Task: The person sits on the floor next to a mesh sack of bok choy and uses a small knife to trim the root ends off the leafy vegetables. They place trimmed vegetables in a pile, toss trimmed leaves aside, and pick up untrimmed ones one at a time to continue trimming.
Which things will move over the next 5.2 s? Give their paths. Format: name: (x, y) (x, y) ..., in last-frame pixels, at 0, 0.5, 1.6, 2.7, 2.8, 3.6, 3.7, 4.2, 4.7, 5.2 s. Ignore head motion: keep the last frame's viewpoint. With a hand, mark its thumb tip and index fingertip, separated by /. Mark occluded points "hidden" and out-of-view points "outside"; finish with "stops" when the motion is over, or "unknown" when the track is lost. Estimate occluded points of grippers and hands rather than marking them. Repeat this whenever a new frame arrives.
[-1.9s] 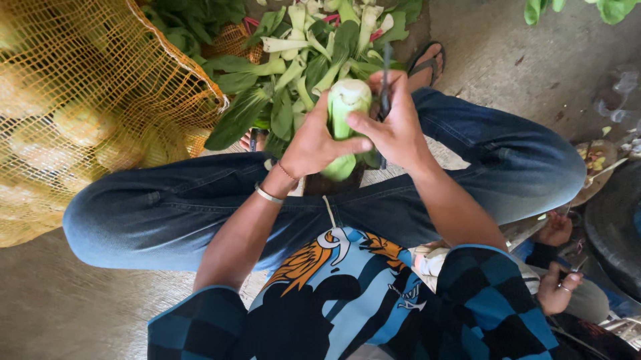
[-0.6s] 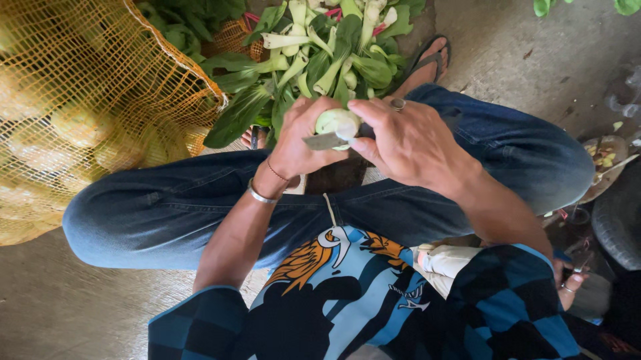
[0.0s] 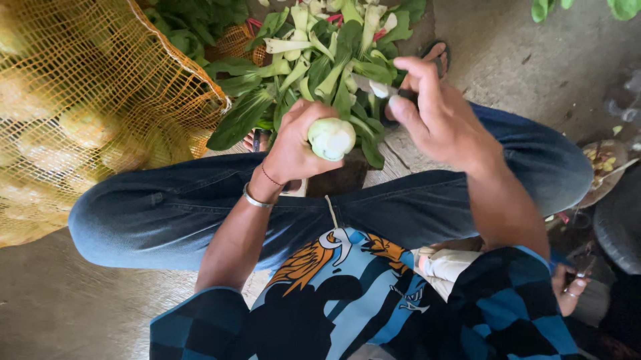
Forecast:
small knife with a black handle: (388, 91) (357, 119) outside (403, 105) (420, 86) (333, 131) (333, 131) (337, 137) (346, 136) (353, 137)
round-based bok choy: hidden outside outside (291, 71) (287, 74) (312, 104) (313, 104) (321, 111) (321, 118) (324, 125)
left hand: (342, 160)/(339, 122) (322, 154)/(304, 123) (326, 148)/(314, 128) (329, 75)/(302, 35) (336, 86)/(289, 38) (341, 123)/(311, 76) (341, 127)/(313, 78) (345, 134)/(324, 86) (348, 148)/(328, 96) (349, 147)/(334, 105)
right hand: (387, 110)/(392, 71) (337, 133)/(350, 111) outside (396, 123)/(393, 103) (404, 108)/(398, 91) (351, 143)/(359, 118) (354, 144)/(362, 120) (359, 147)/(363, 122) (368, 145)/(375, 122) (370, 146)/(382, 124)

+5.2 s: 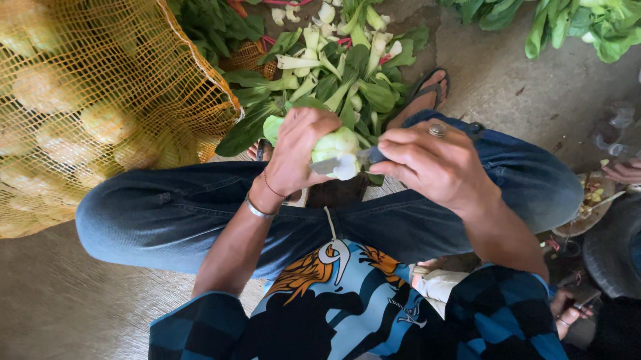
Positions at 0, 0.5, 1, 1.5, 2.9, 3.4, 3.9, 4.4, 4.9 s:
small knife with a black handle: (357, 158) (379, 147) (390, 164) outside (394, 122) (330, 157) (347, 168) (352, 178) (348, 188)
round-based bok choy: (330, 146) (338, 129) (355, 150) hidden hidden hidden hidden hidden hidden
small slender bok choy: outside outside outside outside (328, 105) (333, 128) (329, 153) (330, 170) (337, 183)
left hand: (351, 167)/(340, 127) (352, 136)/(330, 97) (277, 93)/(265, 77) (326, 121)/(323, 114) (325, 120)/(315, 86) (344, 140)/(336, 119) (345, 170)/(331, 159) (341, 184)/(339, 171) (343, 197)/(343, 183)
right hand: (372, 168)/(385, 149) (383, 111)/(363, 101) (351, 118)/(348, 123) outside (375, 129)/(380, 99) (343, 166)/(352, 135) (360, 175)/(368, 143) (365, 185)/(370, 151) (369, 193)/(372, 160)

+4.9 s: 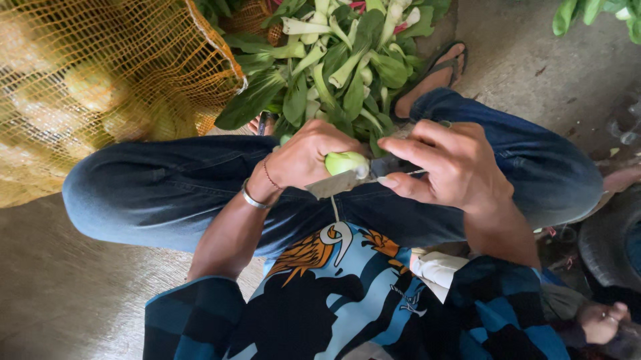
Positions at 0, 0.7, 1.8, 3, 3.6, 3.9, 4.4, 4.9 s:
small knife with a black handle: (365, 173) (395, 85) outside (368, 132) (367, 146) (368, 153) (375, 159) (435, 75)
small slender bok choy: (346, 164) (369, 126) hidden hidden hidden hidden hidden hidden
plump bok choy: hidden hidden outside (335, 104) (333, 134) (337, 144) (343, 155) (344, 153)
left hand: (356, 182)/(357, 166) (370, 125)/(341, 73) (336, 98)/(327, 80) (354, 124)/(343, 58) (349, 159)/(350, 99) (353, 173)/(352, 115) (349, 183)/(355, 125) (355, 187)/(355, 122)
right hand: (387, 179)/(392, 143) (386, 89)/(387, 83) outside (378, 146)/(395, 115) (378, 158)/(396, 123) (376, 166)/(393, 128) (385, 168)/(402, 129) (423, 100)/(436, 87)

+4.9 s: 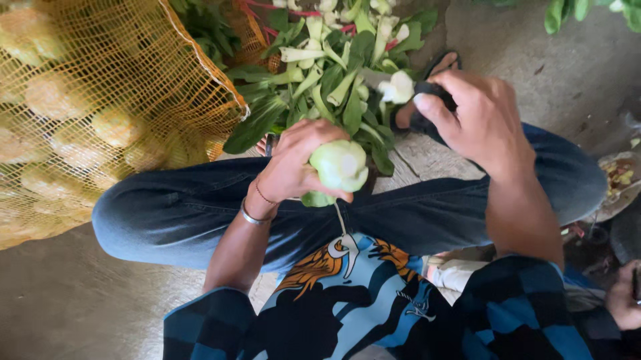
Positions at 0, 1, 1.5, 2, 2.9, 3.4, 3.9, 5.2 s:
small knife with a black handle: (413, 89) (408, 80) (417, 47) (218, 17) (409, 29) (402, 100) (370, 145) (378, 158)
plump bok choy: (337, 167) (363, 116) hidden hidden hidden hidden hidden hidden
leafy bok choy: hidden hidden hidden (206, 19) (343, 53) (336, 97) (340, 127) (339, 146)
left hand: (350, 199)/(344, 138) (354, 149)/(332, 97) (361, 154)/(347, 110) (348, 154)/(335, 120) (295, 67)/(323, 59) (348, 112)/(333, 65) (355, 149)/(353, 109) (356, 167)/(354, 137)
right hand: (403, 112)/(416, 99) (398, 82)/(404, 77) outside (185, 26)/outside (374, 85)/(392, 70) (389, 123)/(408, 94) (378, 158)/(395, 124) (387, 169)/(399, 136)

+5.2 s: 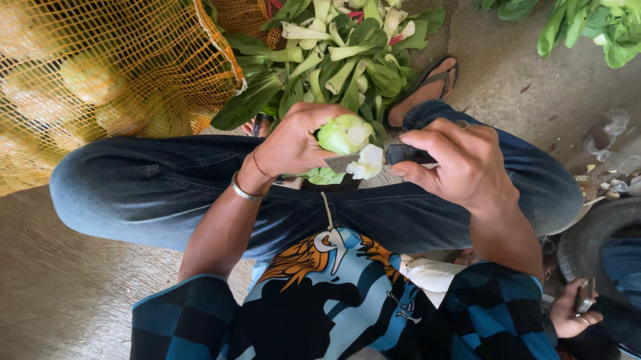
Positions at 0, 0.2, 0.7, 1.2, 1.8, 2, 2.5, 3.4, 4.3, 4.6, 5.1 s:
small knife with a black handle: (381, 156) (381, 157) (378, 164) (370, 167) (395, 140) (411, 143) (405, 116) (418, 114) (376, 149) (377, 147) (375, 155)
leafy bok choy: (340, 138) (340, 139) (342, 149) (344, 157) (346, 170) (347, 158) (353, 147) (363, 140) (349, 127) (347, 127) (342, 134)
left hand: (356, 163)/(358, 131) (355, 167)/(359, 131) (349, 169)/(359, 137) (350, 177)/(359, 145) (354, 196)/(358, 158) (358, 189)/(365, 145) (356, 152)/(354, 121) (370, 160)/(364, 115) (356, 157)/(347, 110) (357, 151)/(343, 112) (351, 154)/(347, 122)
right hand: (389, 170)/(406, 136) (387, 171)/(405, 138) (385, 178)/(401, 144) (381, 176)/(397, 145) (406, 153)/(414, 129) (401, 162)/(390, 136) (363, 163)/(376, 128) (390, 118)/(398, 127) (374, 163)/(402, 138) (377, 160)/(401, 140) (372, 167)/(397, 150)

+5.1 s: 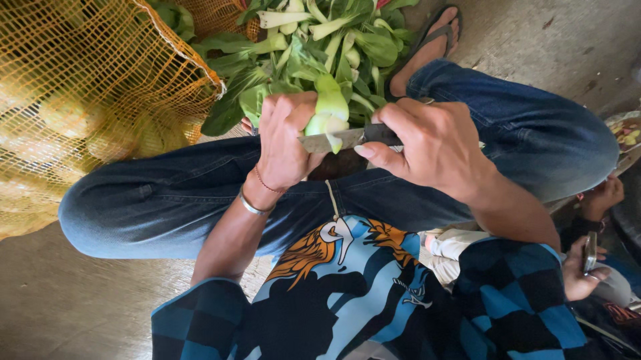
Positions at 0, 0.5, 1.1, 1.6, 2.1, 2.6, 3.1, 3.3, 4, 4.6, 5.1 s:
small knife with a black handle: (359, 136) (352, 144) (386, 74) (372, 148) outside hidden hidden hidden (304, 3) (290, 73) outside
leafy bok choy: (324, 118) (334, 126) (332, 137) (327, 122) hidden hidden hidden hidden hidden hidden hidden
large bok choy: hidden hidden hidden hidden hidden hidden hidden hidden (267, 45) (256, 67) outside
left hand: (339, 137)/(325, 105) (342, 143)/(337, 117) (356, 152)/(334, 115) (236, 65)/(235, 56) (256, 44)/(270, 35) (276, 51)/(280, 40) (291, 53)/(294, 46) (290, 50)/(294, 45) (242, 57)/(242, 46) (271, 31)/(246, 37) outside
right hand: (356, 150)/(382, 126) (355, 156)/(384, 130) (390, 98)/(394, 87) (333, 122)/(331, 113) outside (214, 45)/(214, 43) (218, 65)/(217, 62) (224, 60)/(223, 57) (269, 12)/outside (265, 77)/(267, 62) outside

